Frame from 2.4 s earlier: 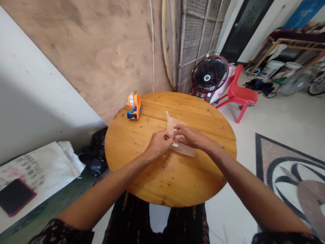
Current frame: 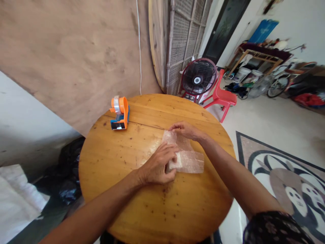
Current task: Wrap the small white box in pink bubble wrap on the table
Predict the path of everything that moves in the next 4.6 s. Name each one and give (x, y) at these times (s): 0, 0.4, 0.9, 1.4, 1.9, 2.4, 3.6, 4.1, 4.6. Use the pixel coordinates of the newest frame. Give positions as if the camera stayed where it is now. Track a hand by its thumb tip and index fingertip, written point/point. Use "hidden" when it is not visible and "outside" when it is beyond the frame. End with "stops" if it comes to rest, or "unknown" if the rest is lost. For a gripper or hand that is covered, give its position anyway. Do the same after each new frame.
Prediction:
pink bubble wrap sheet: (182, 154) (182, 153) (179, 153) (182, 151) (180, 153) (180, 153) (173, 150) stops
right hand: (173, 132)/(170, 133) (178, 131)/(173, 130) (198, 166)/(198, 150) (188, 143)/(191, 148) (194, 148)/(190, 151) (186, 153)/(190, 153) (174, 150)/(174, 143) (178, 152)/(178, 141) (184, 152)/(180, 141)

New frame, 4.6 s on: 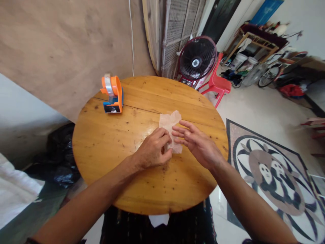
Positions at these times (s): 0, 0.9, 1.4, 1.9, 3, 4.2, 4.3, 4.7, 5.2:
pink bubble wrap sheet: (171, 132) (171, 134) (172, 132) (173, 132) (172, 131) (172, 139) stops
right hand: (185, 133)/(181, 123) (177, 151)/(171, 150) (180, 149)/(173, 145) (181, 141)/(176, 135) (175, 159)/(173, 138) (178, 144)/(173, 135) (180, 129)/(177, 124) (173, 122)/(176, 122) (178, 117)/(181, 122)

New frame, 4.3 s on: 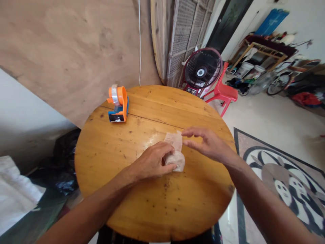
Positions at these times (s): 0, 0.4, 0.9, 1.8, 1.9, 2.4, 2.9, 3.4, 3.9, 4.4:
right hand: (183, 142)/(181, 137) (176, 133)/(180, 134) (181, 129)/(185, 133) (178, 128)/(180, 132) (178, 128)/(180, 132) (191, 136)/(184, 132) (189, 142)/(183, 146) (178, 136)/(176, 140) (176, 137)/(176, 134) (179, 140)/(175, 138)

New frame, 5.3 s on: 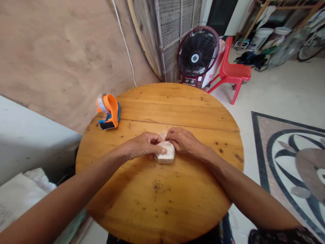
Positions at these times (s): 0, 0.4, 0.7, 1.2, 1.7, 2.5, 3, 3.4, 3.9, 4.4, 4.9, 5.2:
small white box with red print: (165, 152) (166, 147) (165, 145) (163, 145) (162, 147) stops
left hand: (167, 151)/(164, 149) (171, 141)/(165, 144) (170, 137)/(164, 143) (159, 141)/(159, 134) (157, 146)/(158, 142) (156, 147)/(158, 143) (157, 148)/(158, 143) (158, 148)/(158, 143) (159, 147)/(159, 144) stops
right hand: (170, 141)/(166, 144) (175, 139)/(165, 139) (166, 148)/(163, 139) (164, 141)/(163, 143) (162, 148)/(162, 143) (166, 137)/(164, 130) (161, 129)/(163, 132) (160, 133)/(163, 137) (162, 139)/(161, 143) (166, 148)/(160, 150) (163, 151)/(161, 140) (163, 153)/(159, 143)

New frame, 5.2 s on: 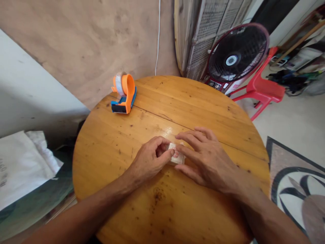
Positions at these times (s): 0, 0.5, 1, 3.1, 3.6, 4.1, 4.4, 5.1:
small white box with red print: (176, 154) (175, 155) (178, 157) (174, 164) (174, 164) (174, 164) (176, 165) (174, 171)
pink bubble wrap sheet: (175, 154) (173, 155) (175, 157) (173, 163) (173, 163) (173, 163) (173, 163) (171, 170)
left hand: (173, 150)/(172, 147) (160, 146)/(164, 139) (165, 152)/(171, 141) (152, 158)/(161, 152) (151, 160)/(163, 154) (155, 172)/(166, 156) (160, 177)/(168, 155) (164, 181)/(169, 160)
right hand: (180, 164)/(177, 150) (181, 174)/(177, 143) (182, 175)/(177, 149) unknown

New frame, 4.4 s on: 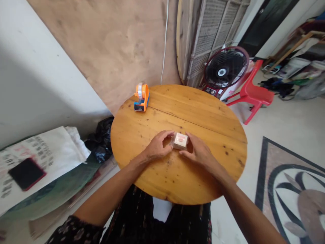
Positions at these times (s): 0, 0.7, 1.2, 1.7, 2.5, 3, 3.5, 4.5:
left hand: (171, 147)/(176, 133) (174, 148)/(177, 136) (174, 152)/(177, 140) (174, 153)/(177, 142) (176, 146)/(177, 134) stops
right hand: (182, 151)/(185, 134) (182, 153)/(181, 131) (183, 150)/(181, 138) (183, 151)/(180, 137) (181, 151)/(181, 135) (180, 149)/(181, 133) (182, 146)/(182, 132) (186, 132)/(184, 132)

